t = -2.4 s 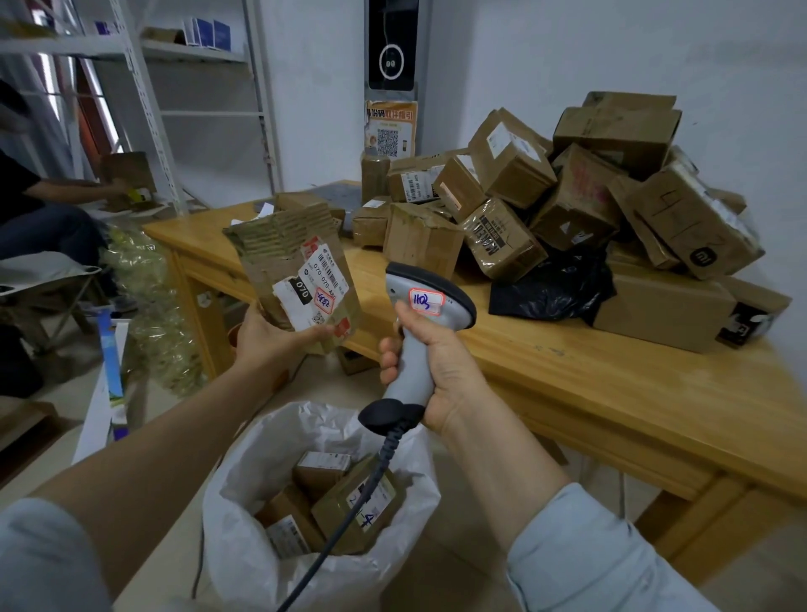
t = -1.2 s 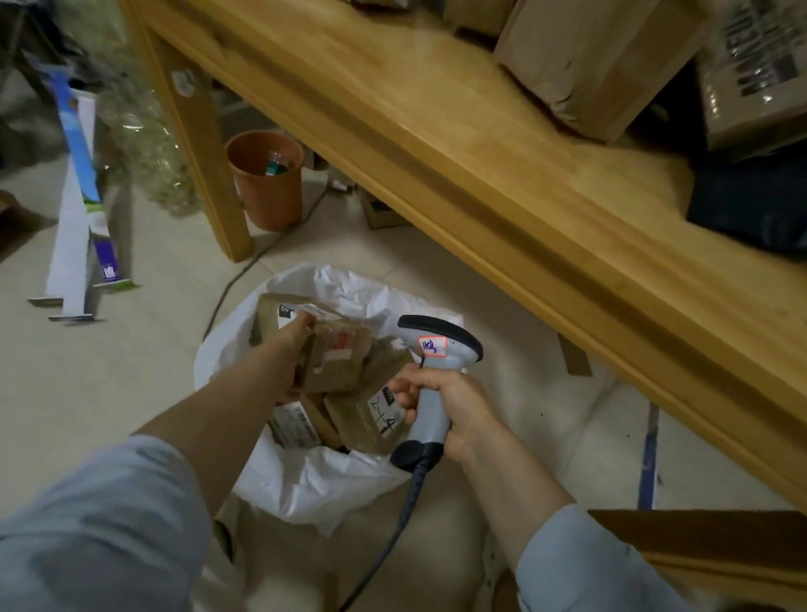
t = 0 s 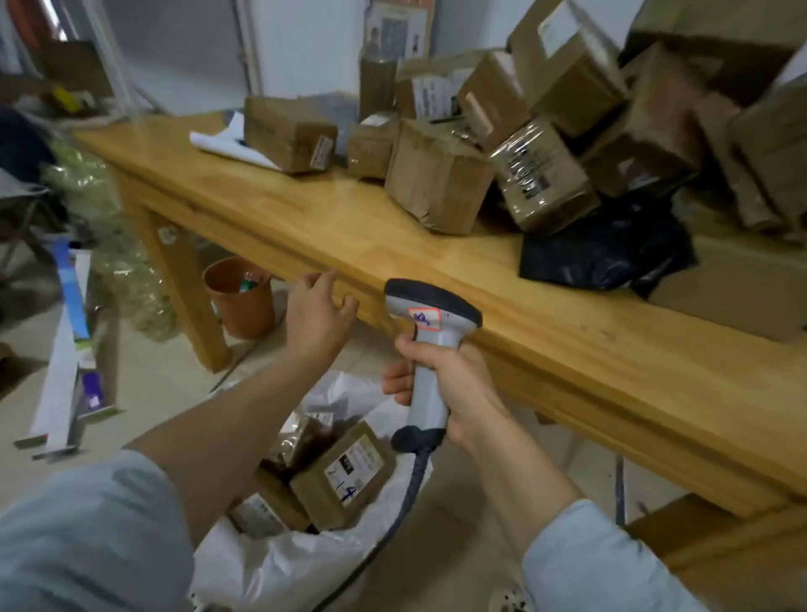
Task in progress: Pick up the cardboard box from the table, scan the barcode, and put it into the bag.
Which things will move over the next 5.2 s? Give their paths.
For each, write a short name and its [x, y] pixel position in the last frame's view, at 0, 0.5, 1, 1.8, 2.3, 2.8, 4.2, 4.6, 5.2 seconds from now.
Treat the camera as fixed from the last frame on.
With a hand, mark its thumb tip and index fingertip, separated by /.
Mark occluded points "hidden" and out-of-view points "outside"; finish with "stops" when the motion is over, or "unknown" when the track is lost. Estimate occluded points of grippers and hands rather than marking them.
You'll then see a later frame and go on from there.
gray handheld barcode scanner: [430, 356] [553, 278] [559, 286] [493, 334] [457, 352] [444, 356] [363, 453] [330, 439] [232, 457]
cardboard box with 15H label marked 3-3-2: [438, 177] [438, 177] [419, 170] [350, 224] [318, 252] [313, 262] [285, 439] [272, 454] [199, 463]
large white woven sack: [309, 505] [309, 505] [309, 505] [309, 505] [309, 505] [309, 505] [309, 505] [309, 505] [264, 456]
left hand: [351, 291]/[335, 262] [503, 174]/[504, 112] [430, 165]/[375, 141] [323, 301]/[296, 253] [288, 334]/[261, 279] [285, 339]/[265, 290] [272, 484]/[283, 480] [191, 475]/[138, 502] [145, 482]/[139, 485]
right hand: [395, 344]/[399, 348] [518, 255]/[518, 258] [523, 265]/[522, 265] [435, 330]/[452, 341] [395, 359]/[415, 375] [383, 359]/[405, 376] [323, 440]/[342, 445] [292, 452]/[313, 445] [211, 483]/[244, 457]

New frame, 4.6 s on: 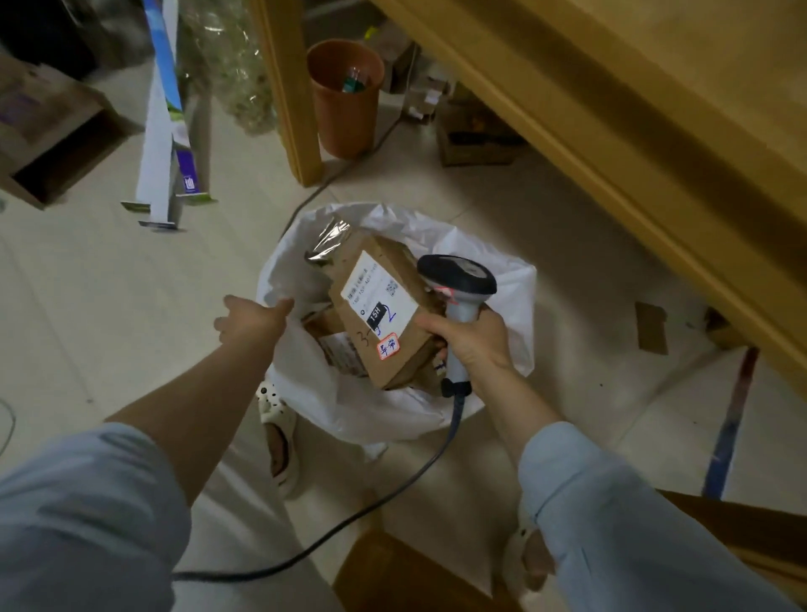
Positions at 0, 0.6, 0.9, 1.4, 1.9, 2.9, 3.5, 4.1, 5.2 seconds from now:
gray handheld barcode scanner: [460, 315] [337, 296] [451, 305] [500, 387] [504, 384] [531, 282] [549, 262] [540, 286] [442, 261]
cardboard box with 15H label marked 3-3-2: [385, 309] [300, 291] [354, 315] stops
large white woven sack: [393, 326] [378, 310] [391, 310] [410, 314] [411, 315] [384, 316] [368, 310] [380, 314] [382, 330]
left hand: [291, 300]/[237, 309] [246, 295]/[240, 298] [280, 266]/[272, 285] [328, 269]/[277, 266] [309, 267]/[286, 271] [269, 237]/[266, 248] [222, 249]/[228, 258] [272, 282]/[266, 307] [268, 239]/[261, 244]
right hand: [414, 317]/[436, 316] [315, 319]/[348, 299] [427, 307]/[438, 309] [485, 370]/[484, 373] [489, 362]/[491, 364] [507, 285]/[521, 279] [518, 272]/[531, 269] [513, 300]/[525, 299] [420, 271]/[429, 263]

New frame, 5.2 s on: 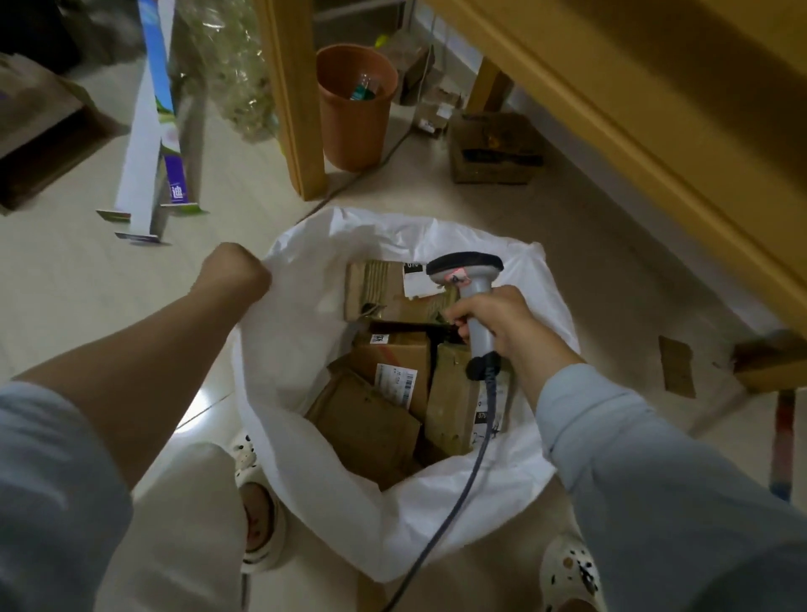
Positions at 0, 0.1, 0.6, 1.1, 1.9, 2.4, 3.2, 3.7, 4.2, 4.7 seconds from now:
gray handheld barcode scanner: [475, 305] [477, 306] [452, 326] [473, 347] hidden hidden hidden hidden hidden hidden
large white woven sack: [397, 385] [397, 368] [397, 358] [417, 402] hidden hidden hidden hidden hidden hidden
left hand: [261, 271]/[253, 276] [248, 234]/[252, 243] [273, 220]/[278, 222] [306, 240]/[291, 219] unknown
right hand: [449, 317]/[459, 307] [458, 318]/[465, 308] [430, 325]/[431, 325] [446, 337]/[448, 348] unknown

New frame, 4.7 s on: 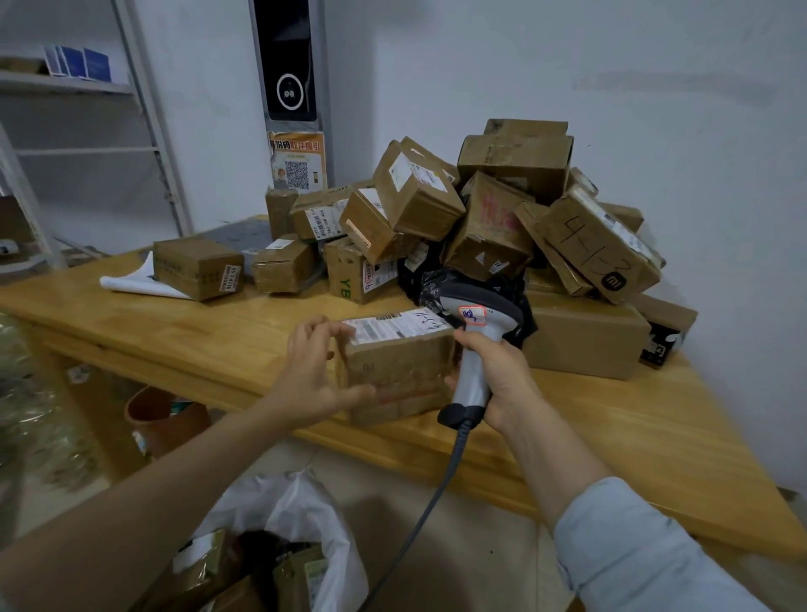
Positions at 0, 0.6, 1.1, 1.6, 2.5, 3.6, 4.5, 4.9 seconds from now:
gray handheld barcode scanner: [475, 350] [458, 350] [471, 366] [502, 373] [450, 366] [308, 485] [291, 495] [292, 520]
cardboard MAKEUP box marked 4-3-11: [397, 363] [375, 381] [368, 392] [403, 378] [353, 396] [72, 518] [110, 506] [150, 592]
left hand: [384, 393]/[356, 324] [355, 349]/[355, 349] [352, 344]/[385, 290] [352, 380]/[401, 314] [355, 361]/[351, 337] [171, 480]/[137, 411] [176, 491]/[161, 470] [191, 523]/[165, 555]
right hand: [449, 334]/[458, 335] [431, 335]/[440, 335] [439, 357]/[440, 354] [472, 357]/[472, 357] [420, 356]/[427, 351] [259, 491]/[270, 499] [248, 498]/[264, 512] [256, 521]/[270, 533]

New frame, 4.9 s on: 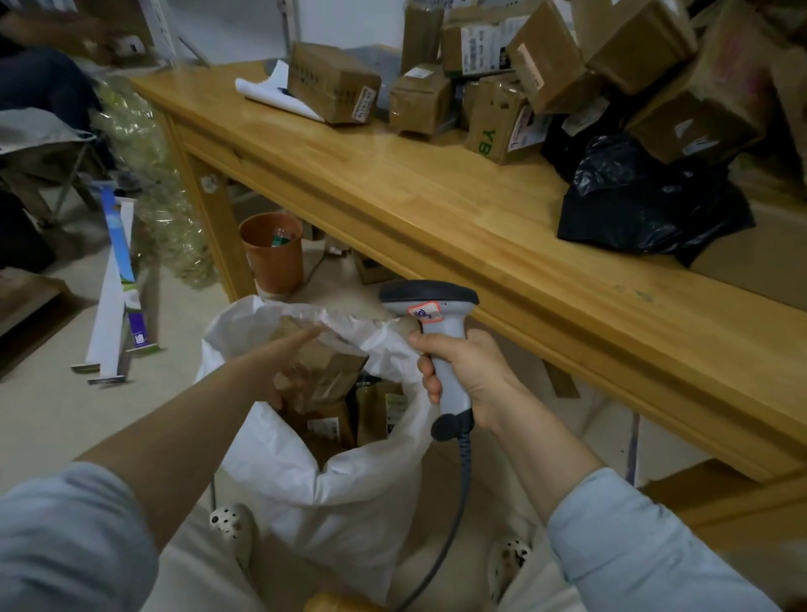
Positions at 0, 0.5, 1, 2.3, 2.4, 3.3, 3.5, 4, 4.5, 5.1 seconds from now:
gray handheld barcode scanner: [441, 347] [594, 272] outside outside outside [744, 196] [726, 194] [656, 240] [608, 243] [590, 244]
cardboard MAKEUP box marked 4-3-11: [318, 366] [374, 413] stops
cardboard Mi box marked 4-1-2: outside outside outside outside outside [637, 83] [590, 128] [488, 161] [462, 156] [445, 163]
left hand: [331, 327]/[300, 348] [438, 209]/[399, 196] outside/[756, 97] outside outside [497, 59]/[467, 94] [543, 122]/[495, 149] [444, 211]/[418, 167] [428, 203]/[390, 174] [412, 208]/[381, 185]
right hand: [408, 338]/[420, 351] [559, 250]/[557, 257] outside outside outside [693, 150]/[695, 166] [681, 150]/[668, 161] [596, 207]/[606, 229] [532, 240]/[556, 244] [515, 243]/[544, 245]

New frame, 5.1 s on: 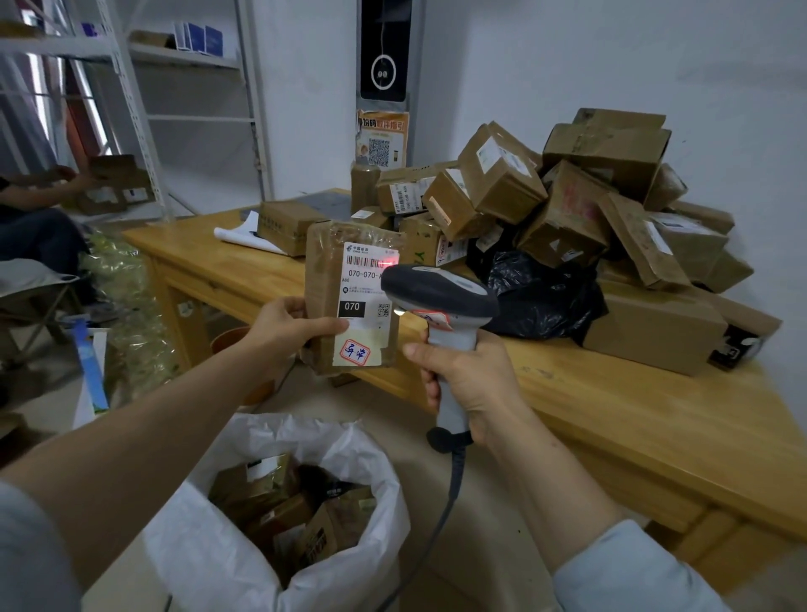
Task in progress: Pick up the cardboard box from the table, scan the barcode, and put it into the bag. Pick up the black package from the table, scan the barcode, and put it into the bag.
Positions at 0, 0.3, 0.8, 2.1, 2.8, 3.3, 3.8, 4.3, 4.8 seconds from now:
gray handheld barcode scanner: [450, 344] [442, 346] [399, 398] [732, 363] [693, 377] [596, 389] [552, 384] [530, 384] [490, 363]
cardboard Mi box marked 4-1-2: [354, 298] [348, 300] [287, 393] hidden hidden [282, 488] stops
black plastic mailer package: [545, 309] [545, 309] [545, 309] [545, 309] [539, 270] [430, 284] [416, 299] [414, 260] [334, 284]
left hand: [344, 325]/[322, 308] [339, 327]/[314, 312] [284, 389]/[276, 414] [605, 309]/[577, 278] [531, 218]/[524, 227] [434, 231]/[424, 236] [403, 298]/[368, 264] [389, 267]/[387, 269] [369, 212]/[367, 209]
right hand: [403, 348]/[418, 349] [397, 349]/[411, 347] [359, 398]/[374, 401] [696, 342]/[697, 345] [654, 357]/[656, 352] [559, 362]/[556, 365] [516, 363]/[518, 368] [495, 357]/[495, 369] [449, 364]/[463, 366]

